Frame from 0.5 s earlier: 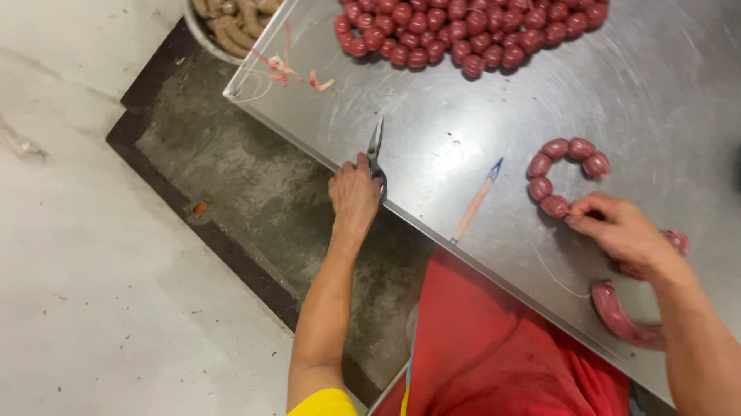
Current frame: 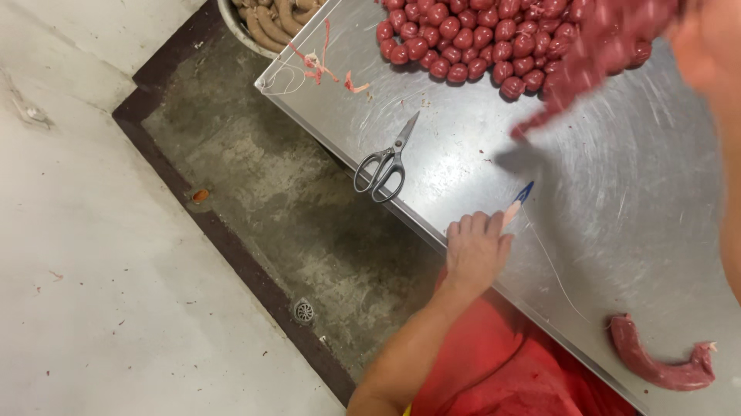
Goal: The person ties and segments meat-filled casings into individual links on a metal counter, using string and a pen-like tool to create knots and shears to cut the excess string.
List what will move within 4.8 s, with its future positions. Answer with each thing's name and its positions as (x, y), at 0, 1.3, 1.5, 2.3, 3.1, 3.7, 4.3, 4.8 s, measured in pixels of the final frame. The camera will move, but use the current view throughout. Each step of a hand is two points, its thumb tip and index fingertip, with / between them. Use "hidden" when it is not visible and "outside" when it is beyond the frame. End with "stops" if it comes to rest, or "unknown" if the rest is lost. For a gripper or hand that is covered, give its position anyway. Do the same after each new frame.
blue pen-like string needle: (511, 211) (583, 302) (531, 308) (597, 389) (517, 267) (615, 246) (560, 233) (598, 385)
short red sausage: (655, 370) (653, 317) (659, 319) (662, 321) (650, 290) (628, 295) (621, 283) (616, 282)
left hand: (509, 238)/(499, 215) (582, 316)/(574, 307) (535, 326)/(518, 329) (633, 413)/(631, 413) (540, 292)/(529, 291) (610, 256)/(630, 236) (577, 251)/(583, 243) outside
right hand: (642, 1)/(642, 19) (622, 274)/(637, 272) (598, 294)/(607, 289) (607, 309)/(632, 307) (633, 300)/(652, 286) (608, 301)/(621, 276) (588, 285)/(612, 274) (586, 280)/(610, 273)

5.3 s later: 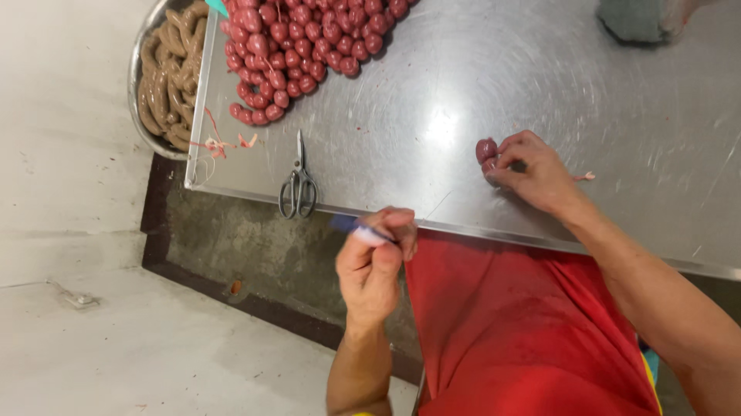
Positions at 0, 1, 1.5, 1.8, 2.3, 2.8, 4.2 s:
blue pen-like string needle: (368, 235) (492, 203) (463, 231) (498, 262) (388, 241) (501, 220) (722, 309)
short red sausage: (509, 174) (488, 194) (494, 197) (494, 196) (493, 186) (494, 183) (486, 187)
left hand: (393, 256)/(404, 222) (476, 219)/(475, 190) (481, 248)/(488, 231) (515, 288)/(519, 280) (414, 277)/(413, 256) (506, 221)/(513, 217) (701, 315)/(717, 285)
right hand: (492, 178)/(500, 172) (509, 212)/(497, 197) (494, 212)/(510, 199) (493, 214)/(511, 201) (497, 201)/(502, 199) (548, 200)/(540, 191) (526, 208)/(523, 202)

